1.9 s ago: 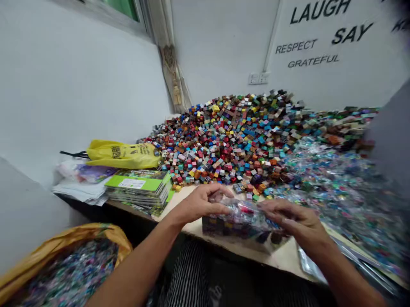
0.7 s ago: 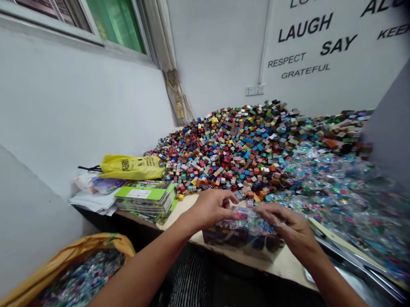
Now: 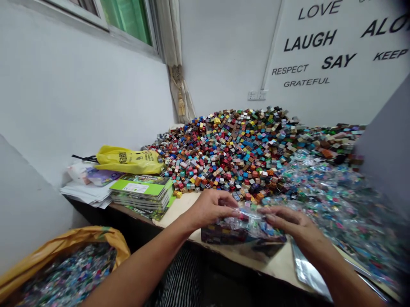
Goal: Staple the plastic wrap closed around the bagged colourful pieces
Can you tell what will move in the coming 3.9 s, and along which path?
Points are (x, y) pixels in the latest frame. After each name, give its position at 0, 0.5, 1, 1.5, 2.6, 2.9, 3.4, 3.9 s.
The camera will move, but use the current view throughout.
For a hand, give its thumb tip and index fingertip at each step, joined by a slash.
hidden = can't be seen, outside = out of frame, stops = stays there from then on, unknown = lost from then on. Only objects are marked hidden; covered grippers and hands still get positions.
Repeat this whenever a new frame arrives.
left hand: (241, 214)/(238, 211) (219, 193)/(211, 169) (243, 216)/(240, 211) (235, 207)/(235, 211) (234, 203)/(235, 206) (238, 212)/(233, 211) (237, 207)/(237, 210) (238, 207)/(236, 211)
right hand: (266, 216)/(259, 213) (268, 213)/(261, 211) (268, 212)/(259, 211) (304, 209)/(299, 205) (252, 213)/(250, 211) (251, 210)/(252, 215) (246, 211)/(250, 216) (334, 223)/(329, 216)

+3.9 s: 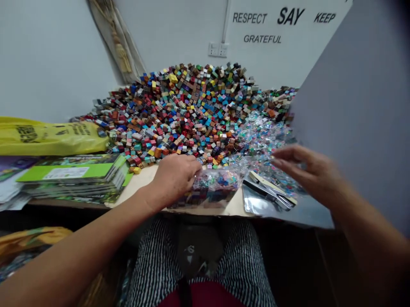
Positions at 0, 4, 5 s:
clear plastic bag of colourful pieces: (204, 189) (198, 199) (198, 200)
cream and black plier stapler: (270, 190) (229, 155) (215, 145)
left hand: (195, 172)/(193, 177) (202, 178)/(202, 176) (199, 172)/(204, 168)
right hand: (268, 167)/(265, 163) (214, 173)/(222, 139) (201, 172)/(207, 155)

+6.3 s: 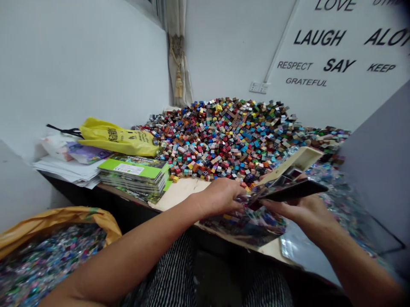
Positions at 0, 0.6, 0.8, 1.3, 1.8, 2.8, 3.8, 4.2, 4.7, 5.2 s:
clear plastic bag of colourful pieces: (245, 222) (244, 224) (243, 224) (245, 224) (245, 224) (247, 226) (255, 225) (254, 224) (255, 222) (261, 221)
cream and black plier stapler: (287, 181) (285, 179) (284, 177) (280, 176) (283, 173) (296, 188) (305, 173) (294, 171) (326, 165) (383, 223)
left hand: (243, 210)/(242, 204) (242, 198)/(239, 201) (242, 198)/(239, 202) (274, 211)/(257, 176) (295, 197)/(286, 166) (240, 213)/(245, 200) (242, 214)/(247, 197) (243, 216)/(246, 196) (250, 204)/(245, 202) (259, 185)/(252, 191)
right hand: (262, 197)/(271, 178) (261, 195)/(267, 177) (257, 199)/(260, 183) (256, 199)/(258, 182) (254, 200)/(256, 175) (266, 202)/(276, 172) (294, 177)/(300, 149) (302, 154)/(306, 140) (312, 165)/(324, 165) (352, 213)/(346, 205)

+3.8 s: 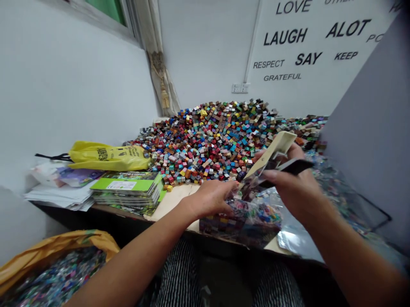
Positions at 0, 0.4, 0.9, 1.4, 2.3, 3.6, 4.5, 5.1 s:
cream and black plier stapler: (272, 166) (266, 165) (279, 157) (354, 201) (299, 219) (319, 204) outside outside
left hand: (231, 214)/(234, 196) (232, 215)/(233, 195) (238, 202)/(234, 201) (241, 183)/(236, 189) (231, 194)/(226, 191) unknown
right hand: (262, 172)/(266, 144) (268, 149)/(273, 135) (270, 159)/(276, 158) (328, 195)/(322, 188) (278, 216)/(275, 202) (348, 179)/(320, 181) outside/(363, 281) outside

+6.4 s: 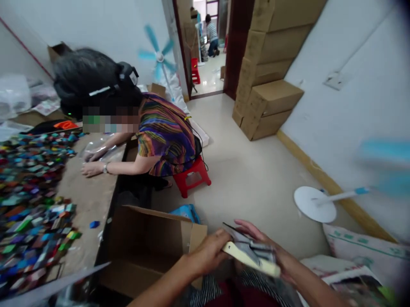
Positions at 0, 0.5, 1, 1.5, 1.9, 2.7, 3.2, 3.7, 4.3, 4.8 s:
cream and black plier stapler: (253, 252) (252, 208) (304, 185) (274, 133) (259, 103) (240, 87) (223, 66) (214, 53) (207, 43) (210, 39)
left hand: (229, 255)/(233, 249) (250, 212)/(251, 215) (298, 188)/(287, 196) (273, 131)/(269, 142) (258, 97)/(257, 111) unknown
right hand: (240, 240)/(234, 224) (255, 221)/(253, 220) (330, 194)/(313, 194) (282, 137)/(278, 140) (262, 106)/(261, 110) (245, 91)/(244, 90) (227, 74)/(225, 67) unknown

